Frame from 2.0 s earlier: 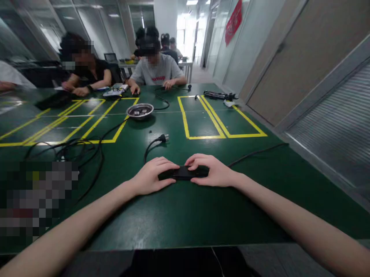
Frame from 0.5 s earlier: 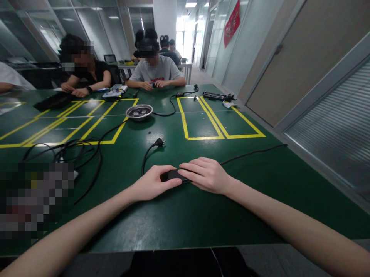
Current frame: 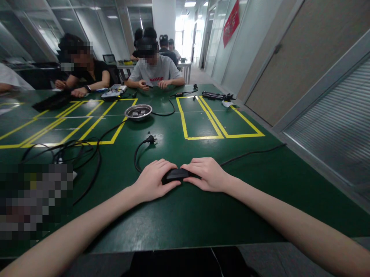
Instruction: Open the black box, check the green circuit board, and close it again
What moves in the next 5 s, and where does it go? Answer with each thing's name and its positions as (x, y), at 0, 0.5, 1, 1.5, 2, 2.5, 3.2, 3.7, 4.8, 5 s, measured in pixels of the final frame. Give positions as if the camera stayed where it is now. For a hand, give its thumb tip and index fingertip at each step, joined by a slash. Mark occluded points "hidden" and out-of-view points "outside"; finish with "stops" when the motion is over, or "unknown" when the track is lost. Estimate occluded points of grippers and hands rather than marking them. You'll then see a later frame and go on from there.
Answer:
black plastic box lid: (176, 174) (179, 173) (177, 174) (184, 177) (182, 172) (195, 149) (252, 126) (250, 132) stops
black plastic box base: (176, 178) (179, 178) (177, 178) (184, 182) (182, 176) (195, 152) (251, 128) (250, 134) (248, 138) (247, 136)
left hand: (180, 181)/(177, 172) (179, 181)/(174, 175) (178, 182)/(176, 173) (181, 185)/(183, 168) (179, 181)/(177, 169) (174, 173)/(179, 156) (173, 177)/(181, 161) (173, 177)/(182, 163) (174, 180)/(183, 171) (174, 181)/(182, 173)
right hand: (183, 179)/(180, 171) (180, 183)/(179, 172) (180, 181)/(179, 174) (183, 168)/(184, 177) (183, 180)/(180, 172) (195, 154)/(193, 147) (247, 128)/(252, 127) (245, 137)/(247, 132) (250, 129)/(253, 129) (243, 133)/(250, 135)

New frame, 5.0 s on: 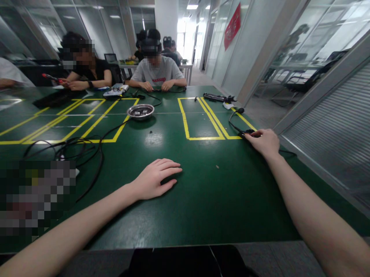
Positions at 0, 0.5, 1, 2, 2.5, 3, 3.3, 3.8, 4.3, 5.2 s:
black plastic box lid: (250, 132) hidden hidden (183, 162) (182, 160) (180, 159) (180, 159) (180, 157) stops
black plastic box base: (247, 138) (245, 138) (238, 138) (186, 195) (183, 193) (180, 193) (181, 190) (182, 186) stops
green circuit board with attached power cord: (250, 134) (255, 131) (246, 137) (184, 179) (181, 173) (181, 174) (181, 173) (180, 169) (180, 168) (186, 180)
left hand: (175, 180)/(183, 172) (175, 180)/(182, 177) (176, 181)/(182, 179) (178, 184)/(176, 178) (175, 177)/(175, 172) (176, 181)/(177, 169) (176, 178)/(177, 169) (175, 174)/(174, 166) (169, 169)/(169, 167) (164, 166)/(150, 179)
right hand: (243, 135)/(249, 136) (245, 132)/(252, 132) (234, 138)/(241, 139) (187, 188)/(182, 169) (186, 186)/(181, 163) (182, 186)/(178, 164) (186, 184)/(178, 164) (186, 182)/(179, 160) (205, 167)/(205, 168) (209, 161)/(222, 173)

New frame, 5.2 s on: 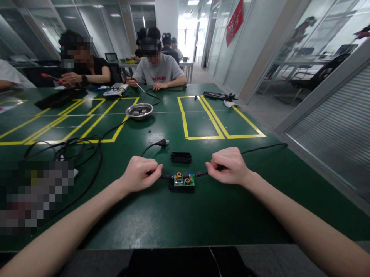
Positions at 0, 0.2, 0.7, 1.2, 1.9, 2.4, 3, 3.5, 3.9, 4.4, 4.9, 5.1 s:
black plastic box lid: (181, 157) (181, 157) (181, 157) (181, 157) (181, 157) (181, 157) (181, 161) (183, 162) (182, 165) (182, 172) stops
black plastic box base: (182, 187) (182, 187) (182, 187) (182, 187) (183, 188) (182, 178) stops
left hand: (162, 166)/(147, 179) (163, 167)/(148, 180) (164, 170)/(149, 181) (162, 172)/(149, 181) (170, 175)/(158, 186) (168, 166)/(168, 167) (175, 182)/(176, 166) (174, 181)/(177, 158) (174, 181)/(178, 162) (177, 182)/(180, 174) (176, 180)/(181, 173) (177, 178)/(180, 172)
right hand: (207, 162)/(220, 173) (206, 163)/(220, 174) (201, 166)/(213, 176) (199, 169)/(208, 177) (194, 177)/(196, 182) (192, 164)/(189, 165) (191, 164)/(184, 156) (192, 166)/(187, 157) (192, 167)/(183, 160) (189, 179)/(184, 173) (191, 182)/(184, 171) (189, 179)/(181, 171)

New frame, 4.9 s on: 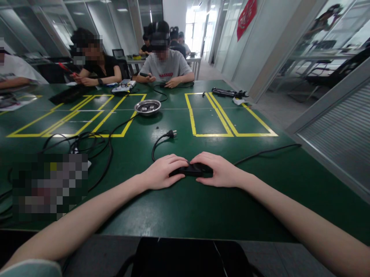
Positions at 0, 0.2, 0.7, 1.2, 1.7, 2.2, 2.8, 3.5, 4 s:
black plastic box lid: (194, 168) (191, 167) (190, 168) (192, 171) (186, 169) (187, 167) (182, 165) (255, 119) (247, 130)
black plastic box base: (194, 173) (191, 173) (190, 172) (192, 176) (186, 173) (187, 172) (182, 169) (254, 122) (246, 133)
left hand: (184, 175)/(189, 169) (185, 173)/(188, 168) (190, 177)/(187, 168) (191, 178)/(186, 171) (189, 174)/(183, 169) (189, 176)/(184, 168) (188, 173)/(180, 173) (183, 177)/(189, 159) (183, 178)/(190, 161)
right hand: (198, 178)/(191, 167) (197, 175)/(189, 167) (189, 175)/(191, 169) (190, 181)/(188, 170) (195, 180)/(180, 164) (189, 175)/(186, 166) (190, 183)/(180, 165) (249, 122)/(255, 113) (243, 132)/(247, 125)

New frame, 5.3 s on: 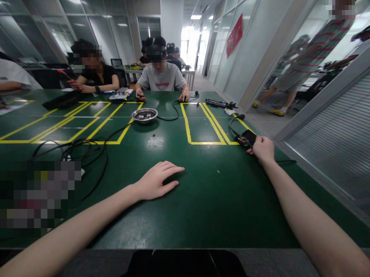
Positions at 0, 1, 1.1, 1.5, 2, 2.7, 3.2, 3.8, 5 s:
black plastic box lid: (250, 136) (244, 138) (243, 138) (215, 141) (175, 177) (182, 162) (182, 160) stops
black plastic box base: (244, 144) (232, 143) (231, 143) (203, 161) (185, 209) (183, 193) (185, 193) (186, 196) (184, 185)
green circuit board with attached power cord: (243, 141) (243, 142) (242, 142) (214, 148) (185, 185) (187, 178) (183, 175) (184, 179) (184, 179)
left hand: (178, 182)/(185, 171) (178, 183)/(186, 175) (178, 183)/(185, 176) (178, 182)/(185, 175) (181, 195)/(182, 176) (177, 179)/(178, 176) (174, 177)/(175, 176) (175, 179)/(179, 174) (170, 174)/(164, 180)

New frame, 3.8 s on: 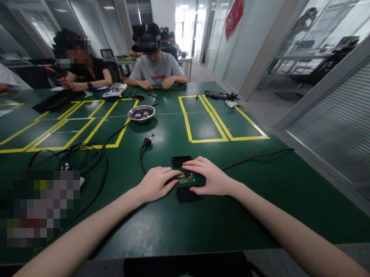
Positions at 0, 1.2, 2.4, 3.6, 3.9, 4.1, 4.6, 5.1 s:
black plastic box base: (190, 195) (187, 186) (188, 187) (185, 184) (185, 183) (185, 178) stops
left hand: (177, 178)/(181, 173) (172, 175)/(167, 180) (176, 184)/(179, 181) (174, 173)/(171, 176) (173, 172)/(172, 173) (172, 166)/(173, 160) (178, 185)/(178, 171) (178, 186)/(177, 172)
right hand: (191, 187)/(180, 168) (201, 173)/(199, 179) (196, 178)/(188, 178) (195, 170)/(188, 168) (195, 169)/(187, 159) (195, 164)/(189, 153) (193, 168)/(190, 169) (194, 169)/(188, 162)

